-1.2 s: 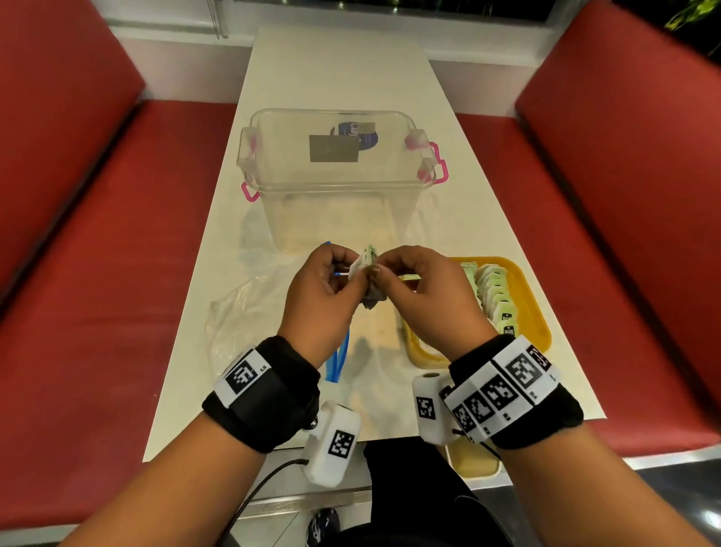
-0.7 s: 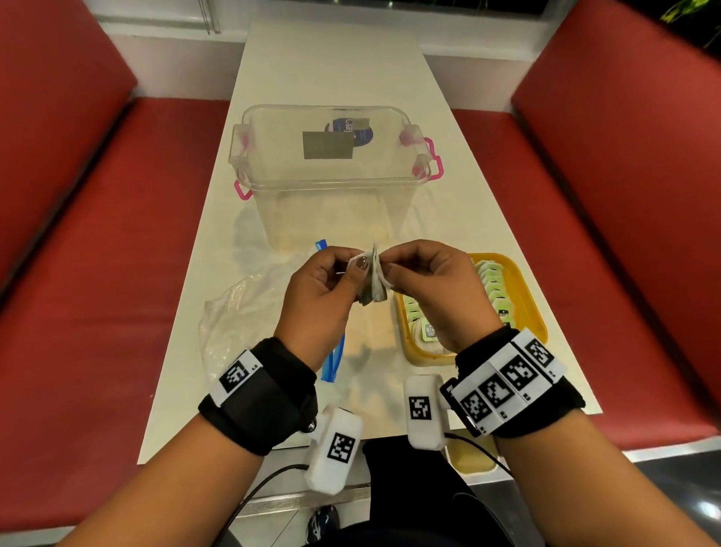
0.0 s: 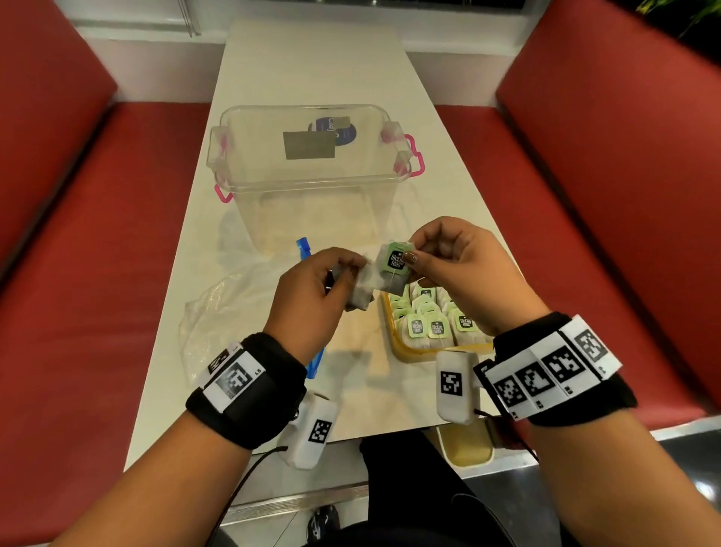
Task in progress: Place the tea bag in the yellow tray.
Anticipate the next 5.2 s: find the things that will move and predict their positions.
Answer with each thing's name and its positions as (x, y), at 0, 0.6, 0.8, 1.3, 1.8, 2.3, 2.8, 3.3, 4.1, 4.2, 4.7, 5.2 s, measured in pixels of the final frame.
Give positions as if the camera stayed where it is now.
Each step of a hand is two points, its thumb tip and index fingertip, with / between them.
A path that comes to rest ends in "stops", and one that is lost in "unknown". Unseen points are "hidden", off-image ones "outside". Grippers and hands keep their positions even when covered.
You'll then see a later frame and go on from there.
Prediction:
tea bag with green tag: (393, 267) (406, 257) (406, 260) (494, 289) (495, 322) hidden hidden hidden hidden hidden hidden hidden
tea bag with green tag: (360, 289) (407, 302) (410, 302) (410, 299) (406, 296) (416, 295) (408, 310) (410, 287) (423, 279) (427, 280) (456, 308) (443, 328)
left hand: (348, 270)/(366, 267) (408, 278)/(408, 286) (416, 282)/(415, 274) (409, 277)/(417, 278) (401, 277)/(414, 276) (408, 286)/(413, 262) (396, 277)/(412, 277) (410, 286)/(408, 246) (412, 295)/(410, 267) (416, 298)/(416, 279) (403, 295)/(392, 287) (401, 310)/(387, 295)
right hand: (408, 258)/(411, 252) (429, 274)/(427, 254) (427, 269)/(428, 256) (499, 286)/(505, 286) (496, 311)/(491, 308) (442, 287)/(445, 287) (414, 290)/(418, 288) (420, 260)/(414, 286) (440, 265)/(431, 266) (440, 264)/(434, 264) (454, 299)/(447, 291) (445, 313)/(437, 305)

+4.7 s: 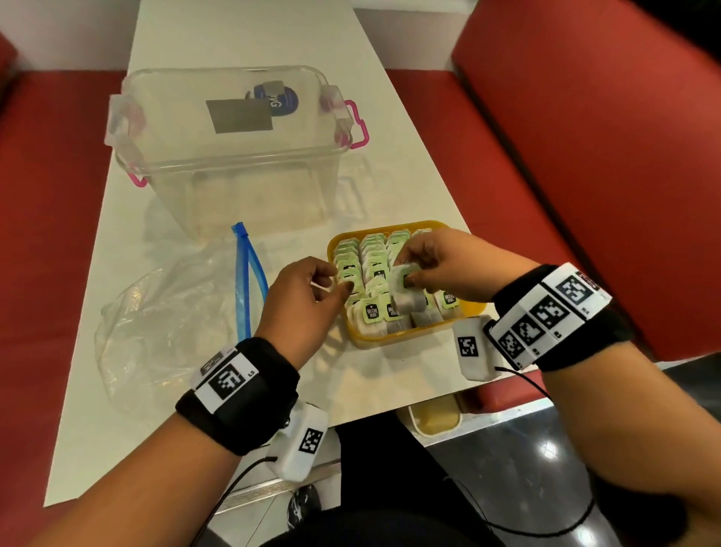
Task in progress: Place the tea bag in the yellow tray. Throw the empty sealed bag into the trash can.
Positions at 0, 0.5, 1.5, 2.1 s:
tea bag with green tag: (407, 289) (396, 310) hidden hidden
clear zip bag with blue seal: (172, 323) (172, 323) (172, 323) (200, 333)
left hand: (350, 279)/(338, 271) (350, 295)/(335, 280) (281, 239)/(279, 220) (145, 325)/(130, 304)
right hand: (405, 279)/(397, 272) (398, 294)/(390, 286) (403, 251)/(411, 238) (233, 309)/(255, 298)

